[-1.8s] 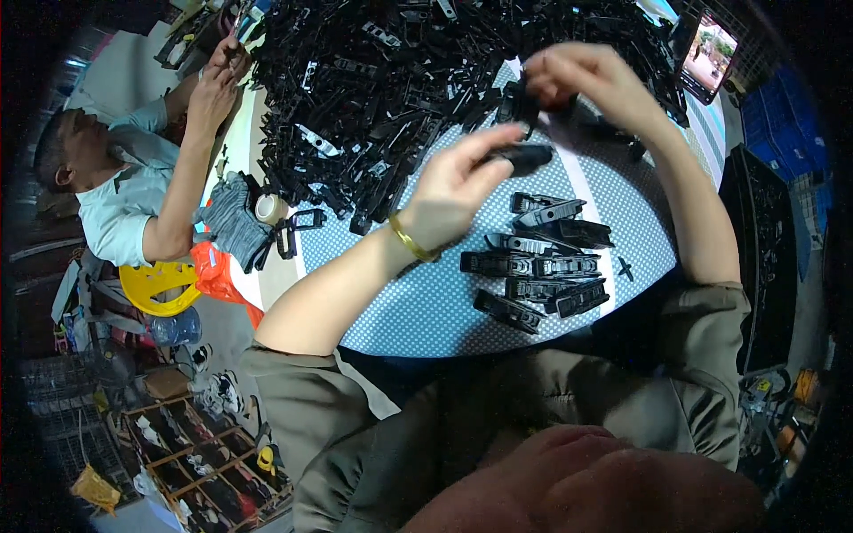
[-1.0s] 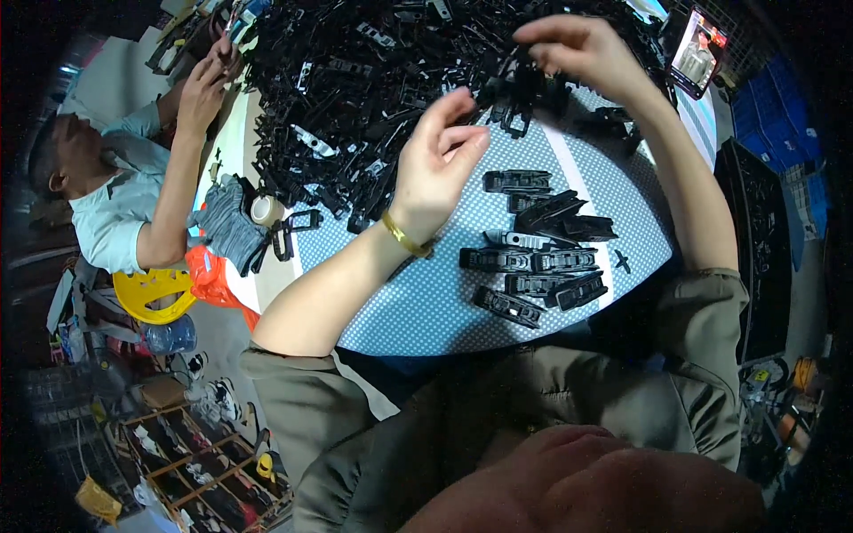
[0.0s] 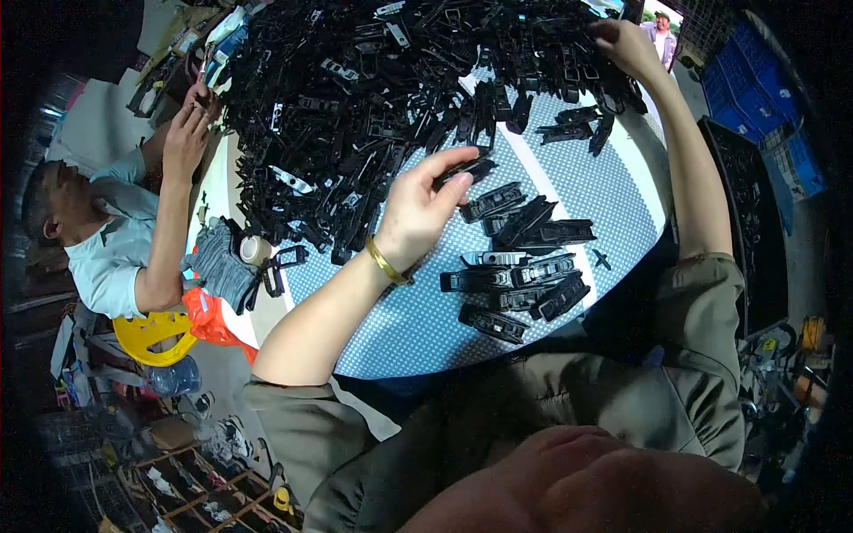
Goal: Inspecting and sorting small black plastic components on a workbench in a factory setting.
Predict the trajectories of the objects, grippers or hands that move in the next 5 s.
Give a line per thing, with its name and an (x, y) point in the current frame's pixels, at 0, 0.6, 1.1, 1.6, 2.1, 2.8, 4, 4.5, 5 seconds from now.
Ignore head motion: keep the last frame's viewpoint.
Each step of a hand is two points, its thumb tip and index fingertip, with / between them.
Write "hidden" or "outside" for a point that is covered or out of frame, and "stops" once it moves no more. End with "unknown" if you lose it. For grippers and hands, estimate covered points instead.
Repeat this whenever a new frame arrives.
black plastic buckle housing: (465, 172) (452, 170) (436, 170) (453, 159) (444, 155) (439, 154) (480, 180) (466, 168) (452, 151)
black plastic lever frame: hidden hidden hidden hidden hidden hidden (477, 118) (492, 72) (457, 124)
left hand: (470, 181)/(475, 156) (430, 141)/(444, 151) (418, 142)/(433, 153) (433, 163)/(441, 151) (423, 156)/(431, 147) (428, 153)/(433, 133) (465, 180)/(469, 156) (452, 171)/(456, 153) (431, 157)/(435, 138)
right hand: (598, 39)/(595, 24) (452, 128)/(435, 120) (468, 135)/(450, 121) (481, 117)/(453, 108) (471, 158)/(461, 143) (462, 159)/(445, 144) (502, 136)/(484, 126) (499, 59)/(482, 54) (474, 124)/(457, 108)

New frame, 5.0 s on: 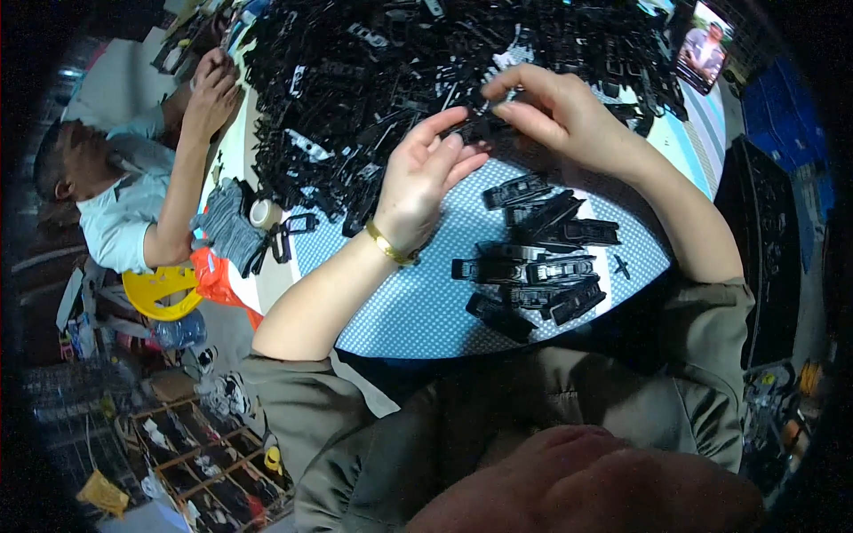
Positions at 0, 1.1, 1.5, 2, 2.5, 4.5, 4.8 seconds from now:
black plastic buckle housing: (477, 131) (464, 137) (466, 134) (522, 189) stops
black plastic buckle housing: hidden hidden hidden hidden (476, 157) (455, 127) (460, 131)
left hand: (454, 136)/(460, 116) (461, 142)/(453, 108) (466, 141)/(463, 103) (505, 191)/(516, 168) (481, 168)/(478, 148) (446, 130)/(443, 104) (453, 138)/(456, 106)
right hand: (504, 106)/(486, 87) (497, 140)/(511, 112) (507, 116)/(523, 121) (540, 108)/(519, 86) (493, 109)/(497, 99) (489, 114)/(491, 102) (485, 139)/(482, 128)

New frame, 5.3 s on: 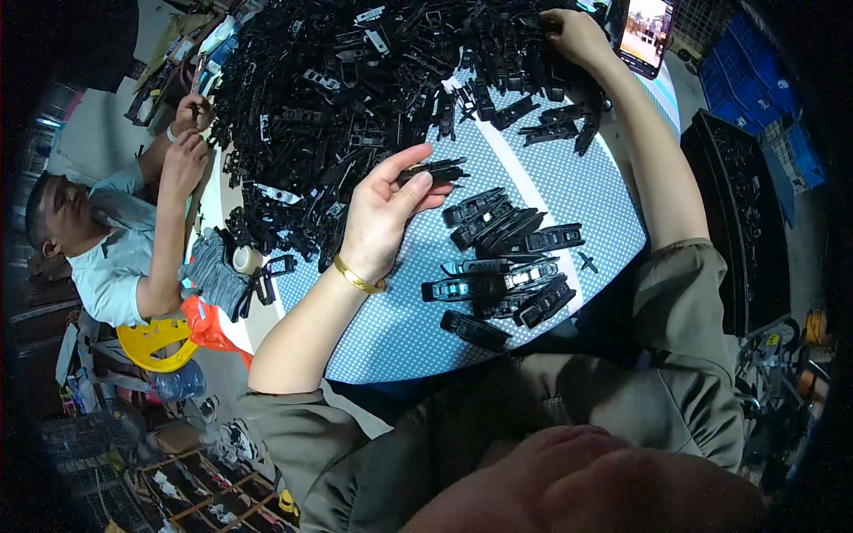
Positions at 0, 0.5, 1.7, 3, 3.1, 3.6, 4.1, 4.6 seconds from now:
black plastic buckle housing: (432, 172) (418, 162) (413, 159) (544, 232) stops
black plastic buckle housing: hidden hidden hidden (442, 173) (440, 170) (425, 155) (419, 163) (433, 156)
left hand: (426, 178)/(426, 151) (392, 164)/(406, 144) (409, 168)/(403, 132) (411, 162)/(434, 163) (408, 160)/(434, 165) (397, 161)/(409, 145) (414, 166)/(415, 140) (420, 164)/(421, 139)
right hand: (552, 34)/(543, 13) (440, 168)/(412, 142) (433, 171)/(419, 148) (458, 109)/(453, 88) (464, 110)/(458, 90) (444, 150)/(428, 130) (437, 162)/(422, 143) (394, 66)/(405, 53)

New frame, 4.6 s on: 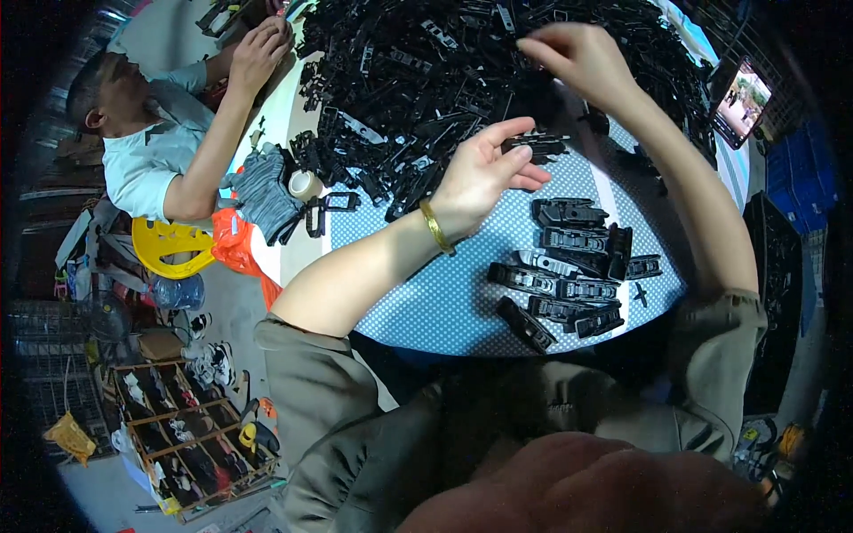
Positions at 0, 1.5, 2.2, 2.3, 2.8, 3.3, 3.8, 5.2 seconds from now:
black plastic buckle housing: (536, 145) (527, 140) (540, 138) (527, 132) (572, 208) (566, 212) stops
black plastic buckle housing: hidden hidden hidden hidden hidden (548, 133) (563, 160) (522, 138)
left hand: (525, 148)/(528, 125) (507, 140)/(520, 124) (518, 142)/(523, 116) (513, 136)/(517, 107) (563, 224)/(577, 184) (528, 164)/(534, 142) (523, 168)/(527, 142) (517, 152)/(514, 127)
right hand: (526, 48)/(535, 40) (547, 127)/(541, 117) (535, 138)/(541, 120) (537, 140)/(534, 123) (572, 95)/(555, 82) (558, 131)/(544, 103) (582, 95)/(573, 80) (551, 114)/(532, 104)

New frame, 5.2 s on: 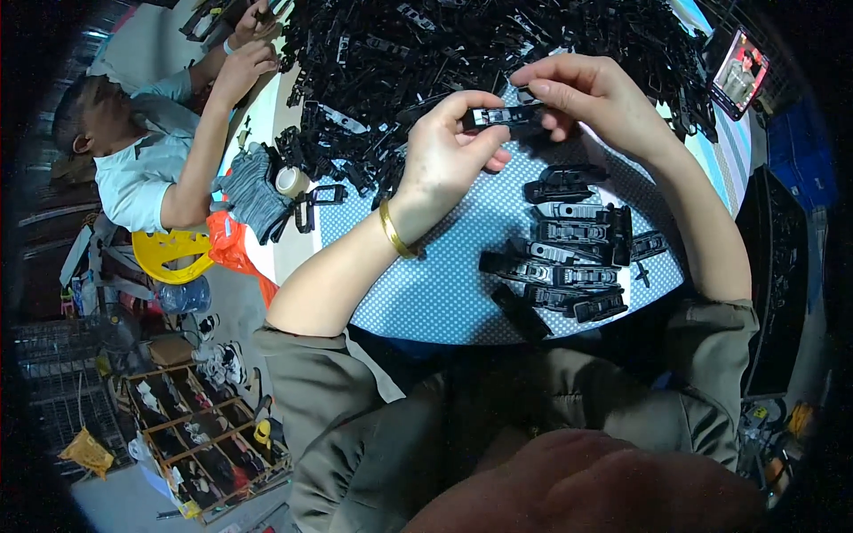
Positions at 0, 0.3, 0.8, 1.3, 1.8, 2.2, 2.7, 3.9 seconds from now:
black plastic buckle housing: (507, 117) (501, 118) (500, 119) (506, 116) (510, 126) (497, 117) (524, 132) (502, 108)
left hand: (503, 131)/(498, 106) (499, 129)/(498, 103) (496, 132)/(496, 100) (496, 120)/(496, 89) (503, 120)/(507, 99) (485, 110)/(496, 88) (494, 122)/(507, 113) (493, 118)/(484, 74)
right hand: (535, 90)/(515, 81) (532, 118)/(518, 92) (523, 118)/(517, 91) (525, 127)/(521, 103) (522, 140)/(516, 107) (531, 111)/(518, 102) (547, 98)/(535, 70) (520, 125)/(506, 99)

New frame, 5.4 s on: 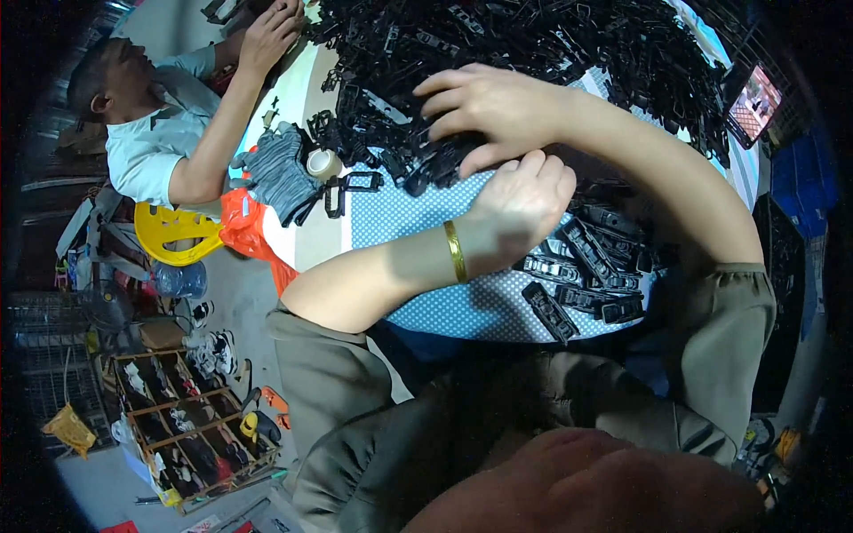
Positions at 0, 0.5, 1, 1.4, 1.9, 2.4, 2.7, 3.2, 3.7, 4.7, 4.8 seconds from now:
black plastic buckle housing: hidden (546, 156) (543, 183) (539, 159) (544, 154) (561, 167) (552, 155) (553, 179) (542, 153) (541, 137) (543, 133)
left hand: (547, 201)/(553, 189) (543, 169)/(555, 145) (535, 189)/(535, 169) (530, 166)/(532, 148) (546, 168)/(550, 152) (547, 167)/(555, 157) (527, 155)/(544, 142) (521, 187)/(547, 160) (537, 163)/(528, 147) (544, 149)/(536, 115) (545, 149)/(537, 117)
right hand: (472, 157)/(442, 130) (575, 86)/(572, 65) (612, 60)/(613, 47) (631, 67)/(627, 55) (564, 97)/(563, 75) (609, 67)/(595, 48) (561, 112)/(550, 96) (595, 81)/(580, 61) (580, 131)/(567, 111) (579, 122)/(560, 88) (581, 121)/(562, 88)

